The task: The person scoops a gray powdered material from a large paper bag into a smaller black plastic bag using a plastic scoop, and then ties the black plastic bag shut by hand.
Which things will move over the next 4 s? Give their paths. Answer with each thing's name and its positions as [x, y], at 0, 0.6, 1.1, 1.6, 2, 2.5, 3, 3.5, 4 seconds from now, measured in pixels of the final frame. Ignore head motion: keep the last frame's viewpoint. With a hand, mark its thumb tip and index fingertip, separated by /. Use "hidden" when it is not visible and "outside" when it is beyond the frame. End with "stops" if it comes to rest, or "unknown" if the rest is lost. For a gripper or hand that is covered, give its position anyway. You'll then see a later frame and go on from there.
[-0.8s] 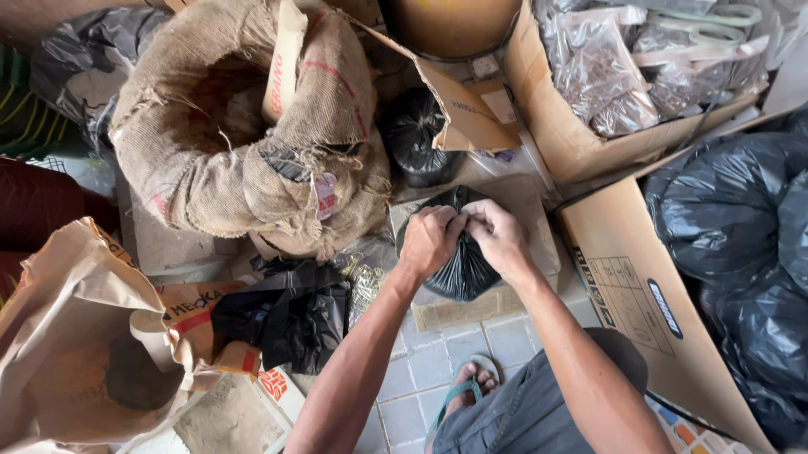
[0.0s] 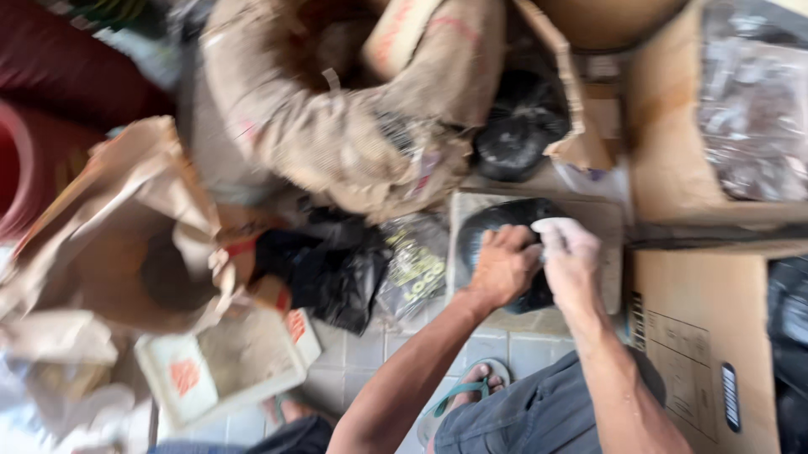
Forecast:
filled black plastic bag: [511, 256] [475, 322] outside outside outside outside outside outside outside
left hand: [544, 262]/[533, 263] [500, 296]/[497, 299] [155, 433]/[144, 419] outside outside outside outside outside outside
right hand: [550, 223]/[540, 218] [493, 251]/[501, 247] outside/[75, 388] outside outside outside outside outside outside

